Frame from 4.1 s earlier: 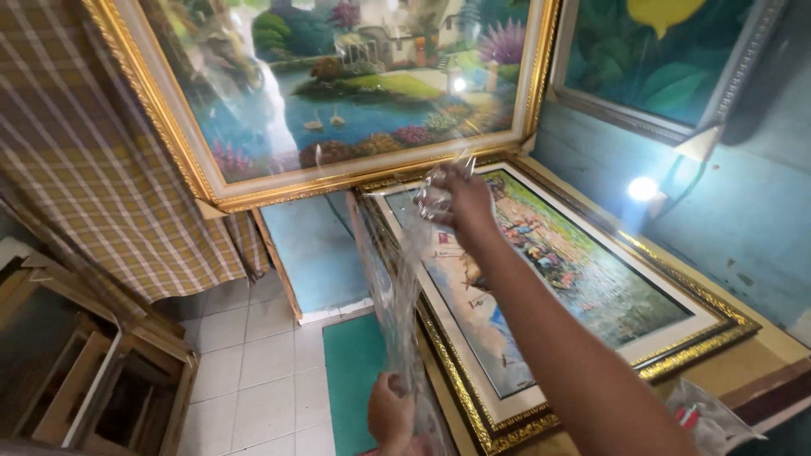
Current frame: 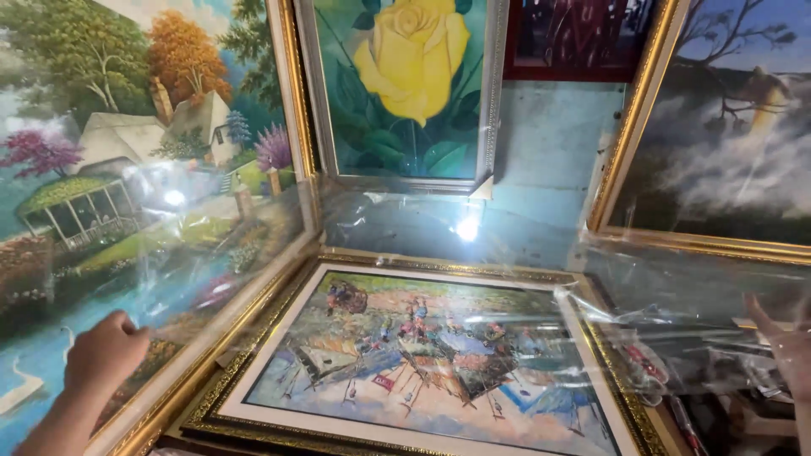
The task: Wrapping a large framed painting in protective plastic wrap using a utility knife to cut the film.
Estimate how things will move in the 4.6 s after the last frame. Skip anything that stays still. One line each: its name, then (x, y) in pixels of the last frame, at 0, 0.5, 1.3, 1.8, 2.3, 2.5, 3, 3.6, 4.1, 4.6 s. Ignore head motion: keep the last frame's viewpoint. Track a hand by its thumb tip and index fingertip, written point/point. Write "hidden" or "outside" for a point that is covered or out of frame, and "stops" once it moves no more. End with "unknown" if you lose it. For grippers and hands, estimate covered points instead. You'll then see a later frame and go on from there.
clear plastic wrap sheet: (444, 285) (414, 349) (438, 355) (532, 359) (581, 346) (558, 330) (542, 322) (536, 327) (604, 321) (616, 340)
left hand: (142, 335)/(133, 349) (170, 426)/(174, 431) outside/(343, 434) outside (664, 447)/(627, 414) (682, 401)/(646, 371) (658, 375)/(622, 352) (645, 381)/(624, 368) outside outside
right hand: (797, 328)/(803, 291) outside/(805, 375) outside outside (742, 389)/(738, 399) (709, 360)/(697, 365) (625, 306)/(614, 293) (619, 279)/(609, 279) (663, 343)/(635, 334) (658, 367)/(634, 353)

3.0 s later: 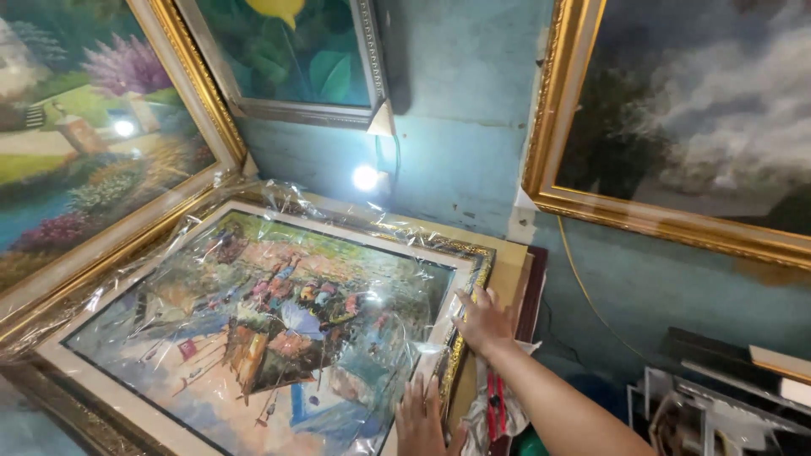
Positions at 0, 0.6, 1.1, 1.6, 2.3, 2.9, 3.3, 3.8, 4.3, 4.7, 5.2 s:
clear plastic wrap sheet: (266, 329) (313, 324) (334, 348) (327, 381) (338, 373) (339, 350) (329, 344) (324, 332) (331, 329) (348, 329) (340, 334)
left hand: (466, 418)/(432, 376) (460, 417)/(446, 392) outside outside outside outside outside unknown
right hand: (452, 318)/(458, 294) (515, 268)/(511, 264) (431, 392)/(435, 362) (434, 416)/(434, 384) (471, 414)/(463, 392) (471, 363)/(480, 358) (484, 304)/(490, 282) (479, 256)/(479, 242) (466, 273)/(460, 266) (471, 304)/(466, 285) (477, 341)/(477, 353)

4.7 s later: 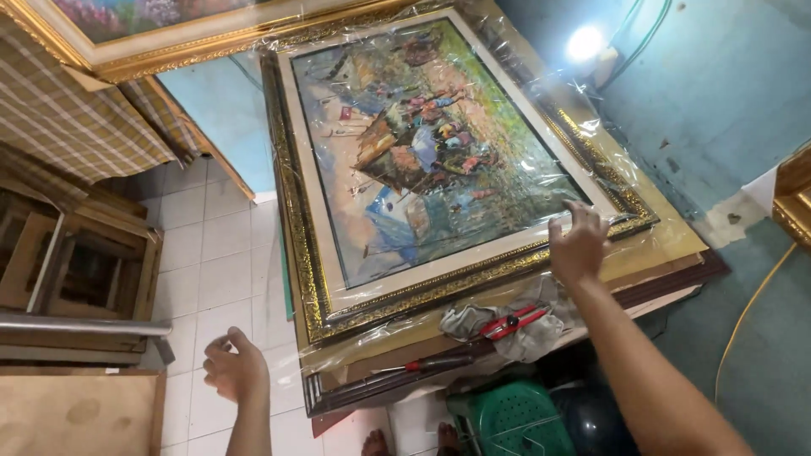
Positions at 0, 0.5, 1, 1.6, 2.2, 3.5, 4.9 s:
clear plastic wrap sheet: (431, 158) (431, 163) (441, 163) (427, 174) (411, 156) (419, 103) outside
boat painting in dark gold frame: (424, 146) (424, 146) (424, 146) (424, 146) (424, 146) (422, 104) outside
left hand: (236, 328)/(233, 339) (419, 311)/(420, 315) (417, 308)/(418, 311) (472, 338)/(485, 360) (483, 317)/(482, 330) (425, 226)/(397, 185) outside
right hand: (551, 221)/(566, 204) (533, 259)/(526, 270) (561, 265)/(549, 279) outside (639, 408)/(634, 401) (521, 171)/(511, 173) outside

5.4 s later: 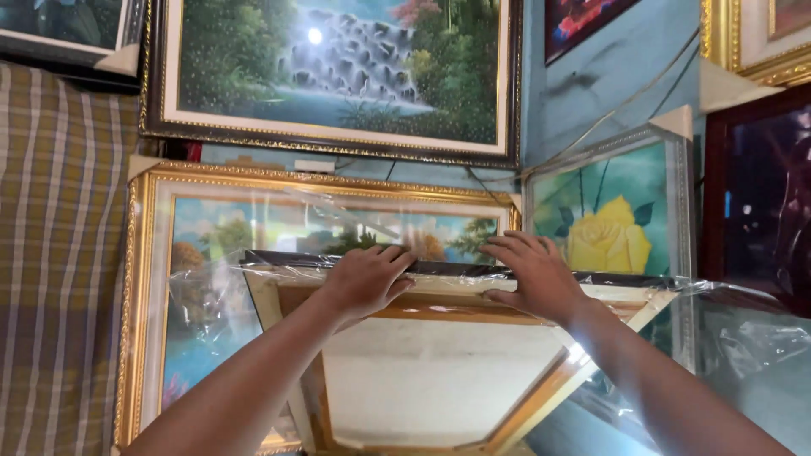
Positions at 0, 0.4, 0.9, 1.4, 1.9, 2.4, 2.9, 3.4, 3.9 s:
clear plastic wrap sheet: (450, 285) (453, 259) (453, 257) (457, 258) (469, 253) (471, 247) (469, 247) (463, 249) (449, 246)
boat painting in dark gold frame: (437, 367) (441, 346) (439, 348) (442, 350) (448, 339) (448, 333) (446, 332) (444, 333) (432, 331)
left hand: (408, 282)/(412, 258) (401, 268)/(411, 236) (409, 269)/(412, 236) (423, 264)/(432, 233) (457, 261)/(462, 232) (442, 241)/(446, 245) (448, 242)/(455, 221) (480, 233)/(452, 229) (475, 235)/(460, 234)
right hand: (490, 296)/(482, 251) (502, 264)/(502, 248) (492, 262)/(504, 252) (482, 263)/(471, 235) (494, 260)/(492, 236) (503, 252)/(500, 248) (494, 249)/(488, 228) (489, 243)/(483, 228) (500, 268)/(509, 245)

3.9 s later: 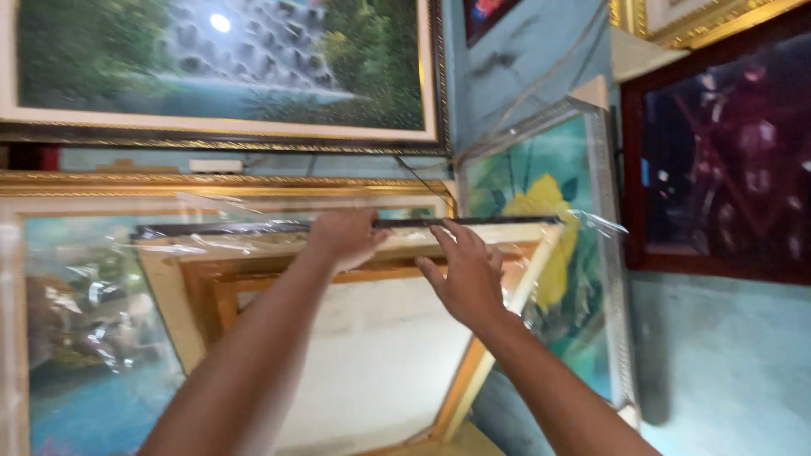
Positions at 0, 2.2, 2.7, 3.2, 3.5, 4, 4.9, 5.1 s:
clear plastic wrap sheet: (361, 247) hidden hidden hidden (439, 265) (383, 285) (369, 277) (369, 270)
boat painting in dark gold frame: (361, 348) hidden hidden hidden (391, 367) (380, 395) (373, 381) (368, 376)
metal staple gun: hidden hidden hidden outside outside (458, 300) (414, 280) (415, 295)

